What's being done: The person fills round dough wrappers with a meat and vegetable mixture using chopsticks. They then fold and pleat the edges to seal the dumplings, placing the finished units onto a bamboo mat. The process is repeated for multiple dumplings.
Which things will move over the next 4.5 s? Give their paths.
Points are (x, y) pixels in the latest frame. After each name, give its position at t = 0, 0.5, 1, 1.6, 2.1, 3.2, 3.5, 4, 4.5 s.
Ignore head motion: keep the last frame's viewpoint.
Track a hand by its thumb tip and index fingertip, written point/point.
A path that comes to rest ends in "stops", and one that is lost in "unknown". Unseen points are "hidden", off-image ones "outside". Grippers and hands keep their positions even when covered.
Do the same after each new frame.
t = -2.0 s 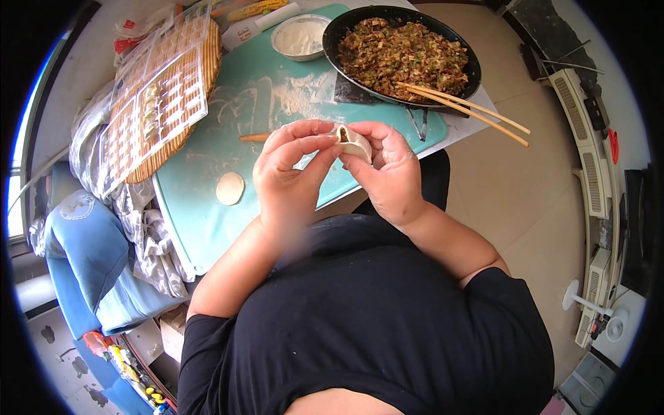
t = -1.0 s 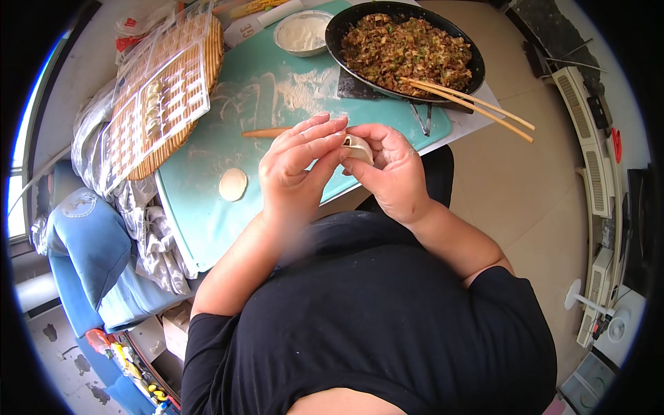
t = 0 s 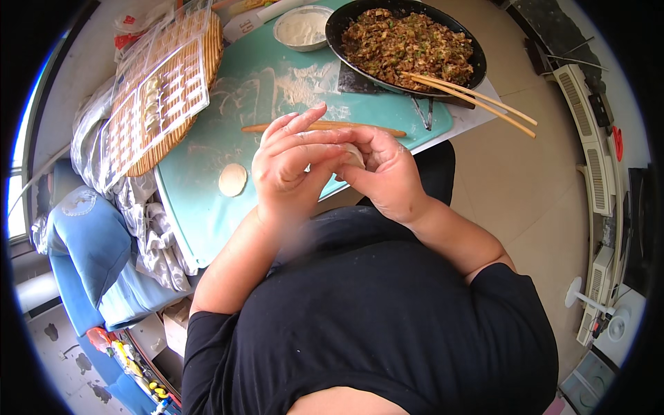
folded dumpling: (352, 157) (345, 150) (332, 158) (325, 174) (313, 183) (279, 203) (273, 192) (245, 186) (233, 189)
left hand: (339, 157)/(339, 147) (325, 150)/(330, 128) (341, 180)/(319, 116) (332, 191)/(316, 136) (304, 184)/(303, 155) (263, 197)/(281, 186) (253, 192)/(264, 170) (237, 197)/(232, 168) (245, 200)/(220, 182)
right hand: (338, 166)/(335, 132) (335, 164)/(334, 131) (333, 174)/(335, 141) (341, 182)/(354, 170) (321, 175)/(340, 175) (267, 188)/(294, 187) (264, 185)/(293, 184) (258, 194)/(278, 192) (222, 199)/(221, 183)

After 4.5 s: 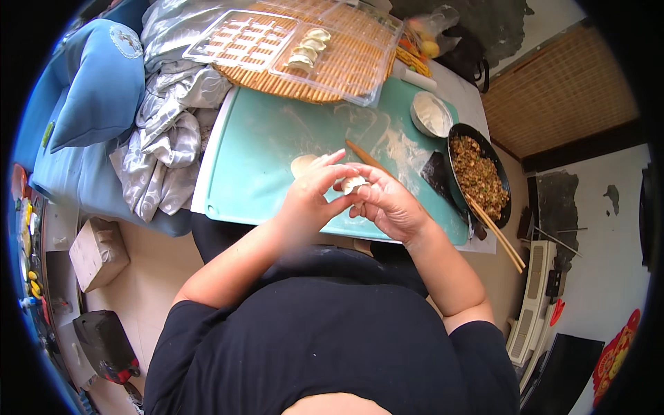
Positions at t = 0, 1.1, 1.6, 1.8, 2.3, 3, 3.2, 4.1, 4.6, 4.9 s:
folded dumpling: (354, 185) (299, 68) (293, 70) stops
round dough wrapper: (303, 165) (303, 165) (303, 165) (303, 165) (307, 173) (308, 164) (309, 165) (312, 185) (377, 181) (413, 191)
left hand: (353, 200)/(357, 173) (283, 182)/(281, 172) (282, 182)/(280, 175) (285, 177)/(283, 172) (309, 169)/(302, 158) (302, 159)/(300, 157) (297, 157)/(297, 157) (298, 175)/(307, 173) (374, 171)/(387, 164) (416, 181)/(421, 178)
right hand: (365, 189)/(347, 172) (298, 75)/(303, 69) (317, 69)/(323, 61) (356, 149)/(358, 146) (416, 199)/(412, 200) (404, 229)/(397, 222) (416, 225)/(411, 222) (421, 228)/(423, 229) (492, 180)/(496, 181) (489, 176)/(488, 182)

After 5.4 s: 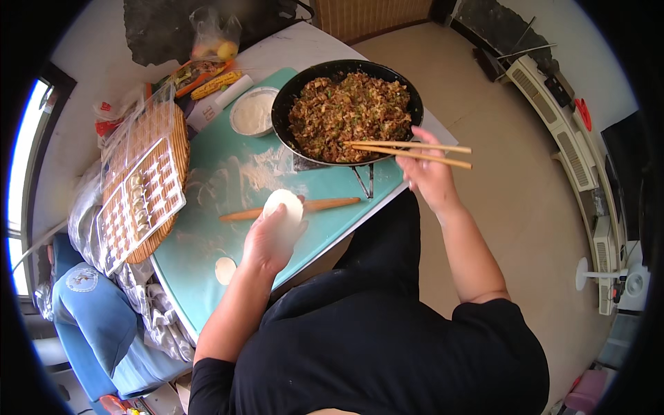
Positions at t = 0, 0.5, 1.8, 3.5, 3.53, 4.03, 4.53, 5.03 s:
round dough wrapper: (283, 210) (277, 214) (281, 197) (312, 129) (312, 129) (308, 138) (306, 140) (306, 143)
pair of wooden chopsticks: (411, 151) (404, 87) (390, 80) (398, 147) (393, 153) (391, 149) (400, 132) (397, 127)
left hand: (281, 206)/(288, 194) (273, 208)/(279, 199) (269, 190)/(282, 179) (290, 126)/(311, 112) (289, 125)/(311, 111) (297, 133)/(306, 121) (294, 137)/(303, 124) (278, 138)/(303, 123)
right hand: (398, 157)/(401, 153) (398, 71)/(387, 77) (396, 64)/(388, 74) (405, 144)/(399, 135) (394, 152)/(392, 144) (419, 146)/(401, 137) (432, 115)/(413, 116) (435, 105)/(413, 110)

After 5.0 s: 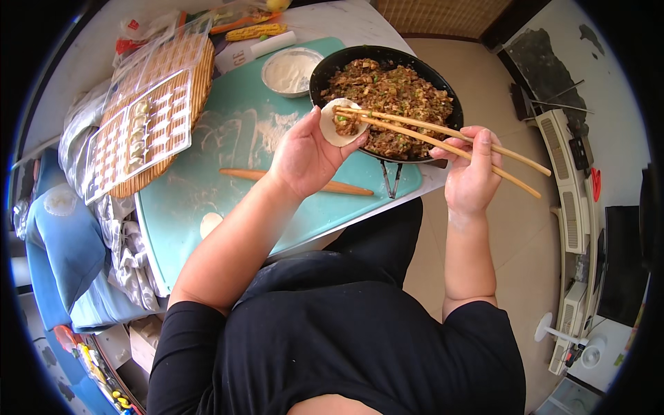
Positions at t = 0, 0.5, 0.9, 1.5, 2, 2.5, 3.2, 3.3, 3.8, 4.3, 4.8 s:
round dough wrapper: (343, 121) (341, 128) (342, 137) (337, 138) (340, 148) (330, 140) (330, 144) (330, 145) (330, 144) (316, 147) (313, 156)
pair of wooden chopsticks: (445, 139) (452, 134) (449, 125) (446, 126) (434, 122) (452, 131) (435, 133) (443, 129) (435, 133) (461, 130) (448, 130)
left hand: (316, 107)/(347, 100) (311, 107)/(347, 103) (310, 111)/(351, 114) (303, 114)/(347, 116) (304, 118)/(351, 123) (292, 117)/(339, 116) unknown
right hand: (488, 133)/(465, 129) (503, 126)/(483, 123) (501, 115)/(479, 113) (504, 111)/(480, 112) (488, 95)/(469, 100) (505, 117)/(482, 117) (486, 117)/(464, 117) (491, 116)/(468, 115) (481, 115)/(457, 115) (486, 117)/(467, 118) (456, 114)/(443, 116)

